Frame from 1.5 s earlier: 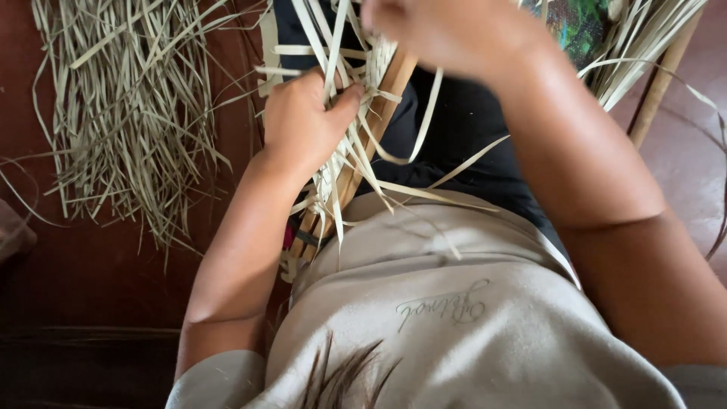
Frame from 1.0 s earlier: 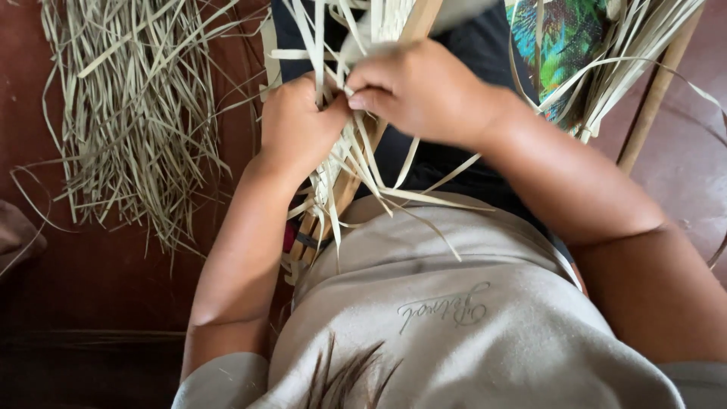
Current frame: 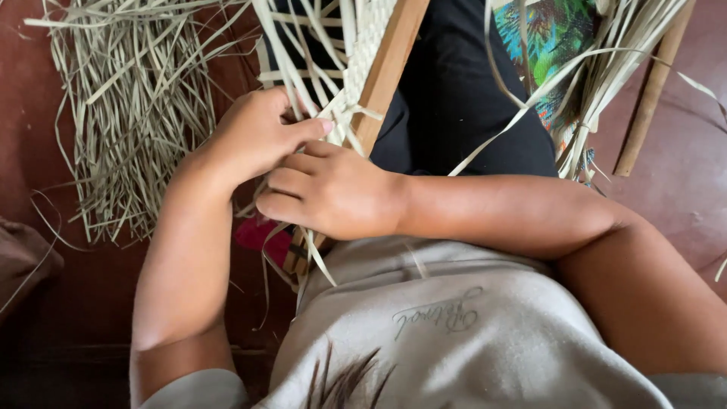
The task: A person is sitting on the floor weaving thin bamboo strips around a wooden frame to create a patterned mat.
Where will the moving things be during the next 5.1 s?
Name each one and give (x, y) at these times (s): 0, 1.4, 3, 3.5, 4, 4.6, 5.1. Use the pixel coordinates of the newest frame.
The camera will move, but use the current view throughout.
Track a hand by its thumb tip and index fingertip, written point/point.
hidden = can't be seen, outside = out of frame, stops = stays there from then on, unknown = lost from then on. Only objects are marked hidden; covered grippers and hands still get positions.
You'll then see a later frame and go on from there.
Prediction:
woven strip mat on wooden frame: (358, 100) (335, 148) (340, 149) (341, 133) (337, 112) (338, 123) (337, 119)
left hand: (320, 134)/(307, 134) (298, 133)/(298, 137) (316, 125)/(314, 125) (311, 122)/(311, 132) (309, 119)/(309, 123) (317, 109)/(322, 118) (319, 111)/(321, 116)
right hand: (267, 202)/(273, 201) (298, 112)/(317, 110) (321, 99)/(321, 114) (326, 83)/(317, 91) (330, 149)/(330, 153) (338, 141)/(346, 139) (334, 139)/(341, 144)

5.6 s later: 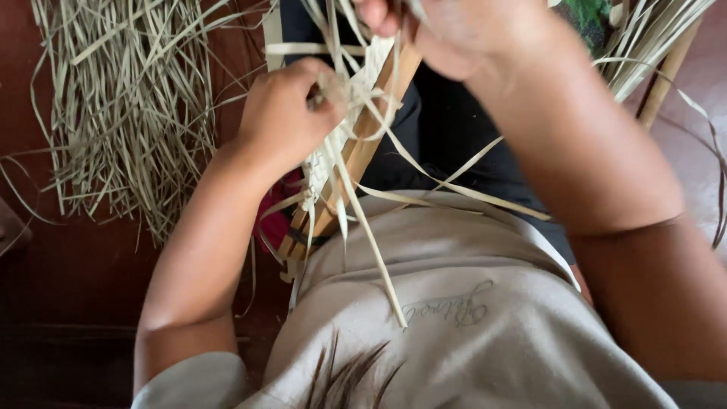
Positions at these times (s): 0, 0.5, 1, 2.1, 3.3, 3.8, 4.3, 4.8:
left hand: (342, 88)/(339, 89) (344, 91)/(342, 106) (346, 77)/(348, 86) (357, 75)/(350, 71) (363, 80)/(359, 87) (366, 71)/(351, 98) (373, 78)/(360, 88) (373, 82)/(369, 86)
right hand: (355, 35)/(367, 52) (347, 64)/(358, 64) (387, 81)/(389, 90) unknown

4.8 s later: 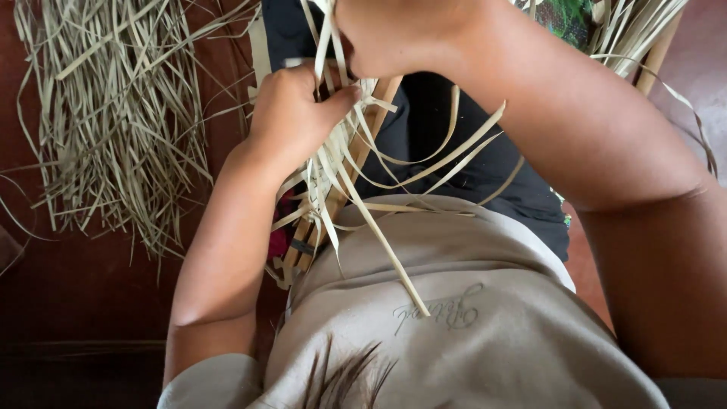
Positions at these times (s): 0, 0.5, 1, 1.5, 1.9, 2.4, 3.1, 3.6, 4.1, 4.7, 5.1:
woven strip mat on wooden frame: (361, 111) (355, 107) (352, 112) (353, 110) (357, 106) (348, 121) (348, 104) (354, 105) (353, 106) (361, 111) (361, 109)
left hand: (356, 89)/(353, 93) (353, 88)/(349, 82) (353, 72)/(345, 80) (346, 68)/(337, 73) (354, 79)/(345, 76) (353, 94)/(311, 114) (306, 120)/(307, 109) (288, 136)/(283, 147) (284, 147)/(275, 157) (352, 86)/(323, 96) (349, 85)/(310, 109)
right hand: (364, 51)/(379, 53) (363, 26)/(371, 30) (355, 46)/(360, 49) (355, 41)/(363, 40) (360, 69)/(359, 66) (330, 29)/(328, 37) (384, 49)/(384, 60) (367, 81)/(363, 78) (362, 85)/(359, 83) (355, 71)/(346, 49) (342, 48)/(330, 45)

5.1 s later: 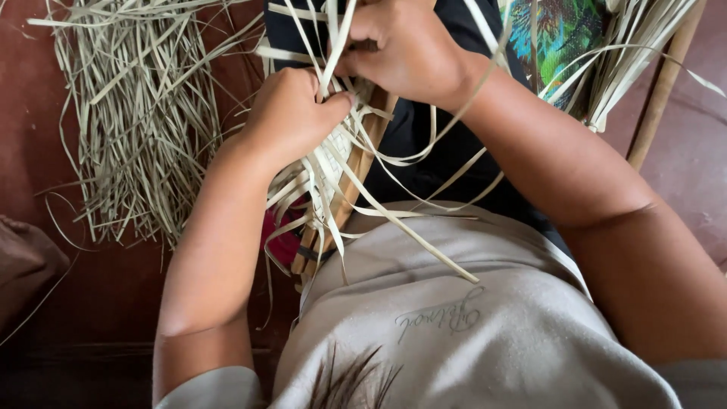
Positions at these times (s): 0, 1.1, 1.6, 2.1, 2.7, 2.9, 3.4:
woven strip mat on wooden frame: (354, 127) (351, 126) (357, 99) (356, 111) (365, 87) stops
left hand: (352, 99)/(313, 125) (341, 84)/(331, 104) (329, 118)/(305, 127) (315, 122)/(309, 136) (264, 138)/(259, 134) (328, 196)/(324, 185) (405, 222)/(402, 216)
right hand: (343, 64)/(330, 62) (349, 116)/(350, 105) (310, 181)/(296, 176) (358, 228)/(345, 224) (686, 98)/(684, 88) (626, 139)/(615, 133) (574, 147)/(583, 165)

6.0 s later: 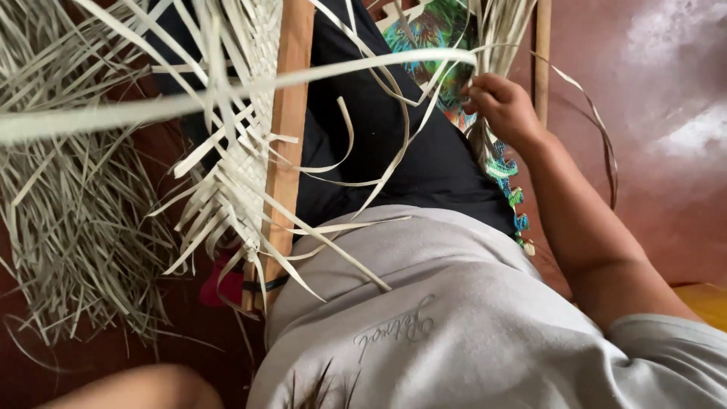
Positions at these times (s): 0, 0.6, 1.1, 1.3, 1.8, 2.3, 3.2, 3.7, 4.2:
long thin bamboo strip: (261, 84) (434, 154) (321, 220) (306, 219) (324, 219) (295, 191) (287, 190) (292, 191) (308, 188)
left hand: outside/(173, 344) (404, 179)/(412, 180) (307, 230)/(306, 232) (288, 237)/(282, 246) (319, 257)/(311, 217) (289, 222)/(285, 192) (279, 203)/(278, 199) (280, 201)/(284, 193) (298, 204)/(292, 204)
right hand: (474, 91)/(466, 95) (452, 139)/(445, 142) (466, 117)/(467, 111) (432, 169)/(413, 117) (357, 187)/(339, 181) (300, 225)/(315, 222) (296, 199)/(277, 173) (304, 170)/(290, 172) (308, 187)/(312, 176)

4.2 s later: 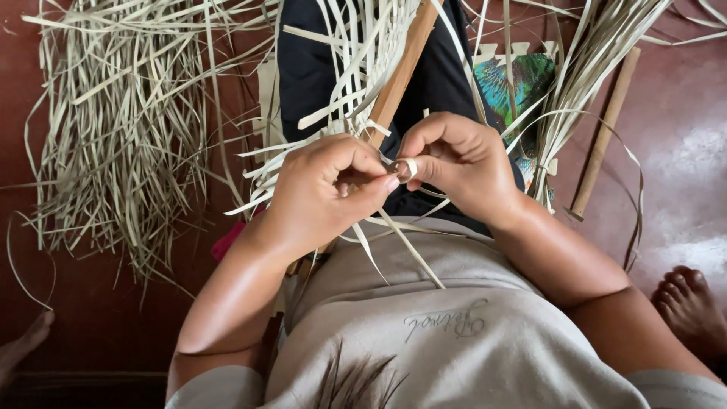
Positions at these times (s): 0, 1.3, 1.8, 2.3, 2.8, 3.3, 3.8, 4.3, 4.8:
woven strip mat on wooden frame: (366, 109) (366, 109) (366, 109) (366, 109) (366, 109) (350, 128) stops
long thin bamboo strip: (400, 168) (404, 162) (396, 180) (361, 68) (346, 100) (333, 106) (338, 100) (334, 101) (334, 108)
left hand: (387, 179)/(382, 178) (391, 171)/(386, 169) (373, 191)/(376, 203) (352, 79)/(341, 92) (331, 104)/(323, 109) (322, 125)/(312, 111) (320, 115)/(311, 120) (316, 117)/(307, 123) (319, 116)/(307, 127)
right hand: (400, 167)/(406, 159) (429, 134)/(423, 137) (437, 143)/(433, 147) (367, 66)/(354, 58) (362, 96)/(361, 89) (359, 90)/(358, 85) (364, 85)/(359, 77) (358, 86)/(359, 81) (357, 93)/(355, 91)

